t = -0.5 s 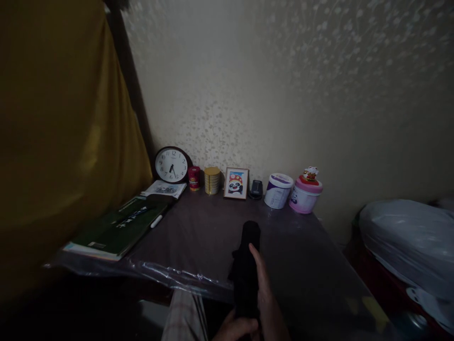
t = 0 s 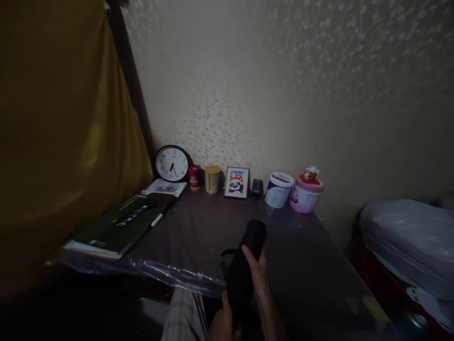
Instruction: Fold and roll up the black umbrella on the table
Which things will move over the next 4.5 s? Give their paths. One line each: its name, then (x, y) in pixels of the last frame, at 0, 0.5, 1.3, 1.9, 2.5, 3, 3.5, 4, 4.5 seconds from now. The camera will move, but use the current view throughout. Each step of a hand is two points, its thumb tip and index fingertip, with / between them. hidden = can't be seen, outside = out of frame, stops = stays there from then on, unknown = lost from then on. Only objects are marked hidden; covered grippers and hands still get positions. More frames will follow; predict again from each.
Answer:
black folding umbrella: (244, 270) (245, 269) (243, 265) (238, 264) (238, 264) (238, 264) (238, 263) (236, 263) (234, 265)
left hand: (243, 326)/(228, 290) (248, 314)/(228, 287) (245, 282)/(234, 265) (234, 290)/(226, 255) (232, 290)/(235, 258) (231, 291)/(239, 263) (231, 292)/(235, 261) (227, 287)/(223, 257) (217, 304)/(234, 270)
right hand: (247, 249)/(251, 240) (248, 250)/(251, 242) (247, 254)/(249, 246) (239, 251)/(240, 241) (247, 257)/(246, 261) (244, 253)/(243, 258) (237, 252)/(235, 257) (255, 245)/(250, 246) (235, 253)/(230, 245)

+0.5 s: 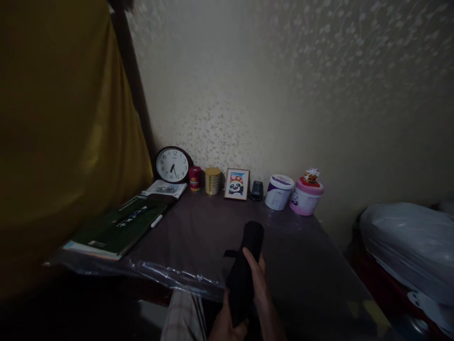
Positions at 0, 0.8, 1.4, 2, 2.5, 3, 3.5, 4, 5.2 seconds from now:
black folding umbrella: (245, 271) (243, 267) (238, 266) (238, 266) (238, 265) (238, 265) (236, 265) (234, 266) (232, 264)
left hand: (247, 317)/(228, 289) (245, 284)/(234, 267) (234, 292)/(226, 257) (232, 292)/(234, 259) (230, 293)/(239, 264) (231, 294)/(235, 263) (227, 289)/(223, 259) (217, 307)/(234, 272) (215, 298)/(215, 259)
right hand: (248, 251)/(251, 244) (247, 256)/(249, 248) (239, 253)/(240, 242) (247, 259)/(246, 263) (244, 255)/(243, 260) (237, 253)/(235, 259) (255, 247)/(250, 248) (235, 254)/(230, 247) (280, 258)/(278, 264)

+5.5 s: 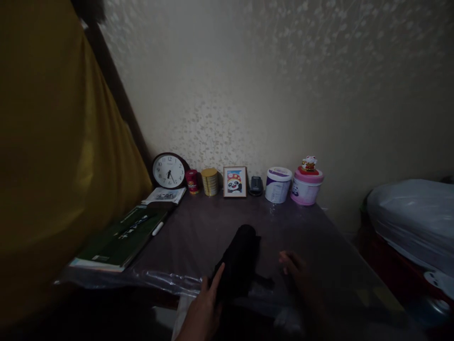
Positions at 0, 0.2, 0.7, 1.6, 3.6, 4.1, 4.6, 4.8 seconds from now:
black folding umbrella: (235, 263) (235, 263) (235, 262) (233, 259) hidden (248, 249) (255, 264) (255, 266)
left hand: (216, 299)/(220, 265) (216, 298)/(222, 268) (219, 298)/(217, 262) (206, 288)/(211, 259) unknown

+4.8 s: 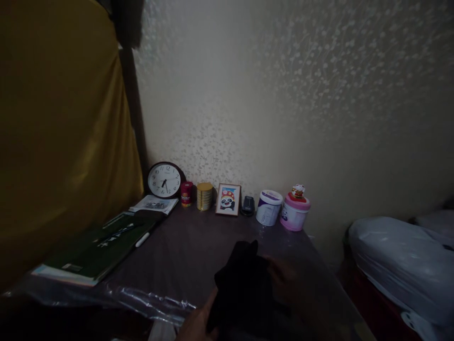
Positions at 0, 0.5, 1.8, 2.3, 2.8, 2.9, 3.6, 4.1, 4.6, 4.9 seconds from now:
black folding umbrella: (241, 289) (240, 289) (237, 284) stops
left hand: (220, 332)/(223, 285) (214, 331)/(216, 282) (212, 319)/(219, 290) unknown
right hand: (273, 268)/(265, 258) (247, 254)/(240, 255) (240, 265)/(235, 253) (242, 243)/(240, 237) (225, 283)/(216, 283) (247, 273)/(242, 270) (267, 279)/(265, 277) (243, 258)/(243, 254) (224, 259)/(230, 249) (224, 258)/(231, 248)

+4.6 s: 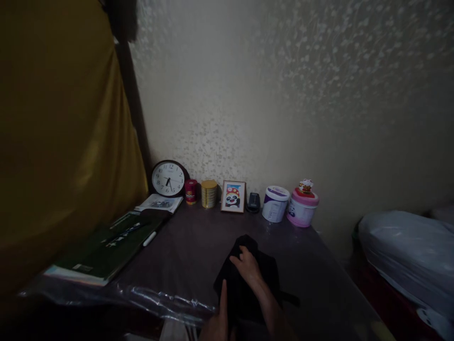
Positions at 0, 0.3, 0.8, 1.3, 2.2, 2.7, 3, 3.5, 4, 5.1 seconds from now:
left hand: (230, 328)/(223, 283) (231, 323)/(232, 284) (236, 317)/(234, 282) (232, 321)/(236, 284) (230, 327)/(224, 284) (228, 328)/(223, 287) (233, 328)/(232, 299) (231, 323)/(223, 286) (232, 323)/(223, 286) (229, 312)/(221, 286)
right hand: (233, 257)/(238, 247) (233, 257)/(239, 246) (230, 260)/(232, 248) (225, 259)/(228, 245) (244, 242)/(239, 238) (231, 275)/(224, 268) (238, 303)/(227, 294) (284, 275)/(281, 273) (282, 271)/(276, 269) (252, 247)/(249, 244)

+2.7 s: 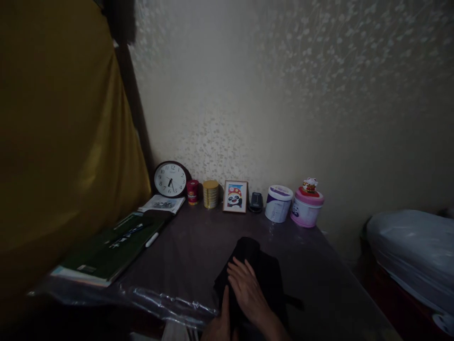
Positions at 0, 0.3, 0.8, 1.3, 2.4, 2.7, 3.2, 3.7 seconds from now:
black folding umbrella: (247, 284) (248, 284) (249, 283) (247, 283) (242, 282) (240, 279) (239, 281) (238, 278)
left hand: (229, 332)/(224, 289) (234, 332)/(233, 301) (232, 327)/(224, 288) (233, 327)/(224, 289) (230, 315)/(222, 288) (233, 320)/(220, 292) (230, 332)/(226, 286) (228, 321)/(224, 287)
right hand: (232, 277)/(224, 270) (238, 307)/(227, 298) (287, 278)/(283, 275) (284, 274)/(278, 271) (253, 249)/(250, 246) (231, 251)/(234, 243) (226, 256)/(229, 249) (239, 270)/(232, 269)

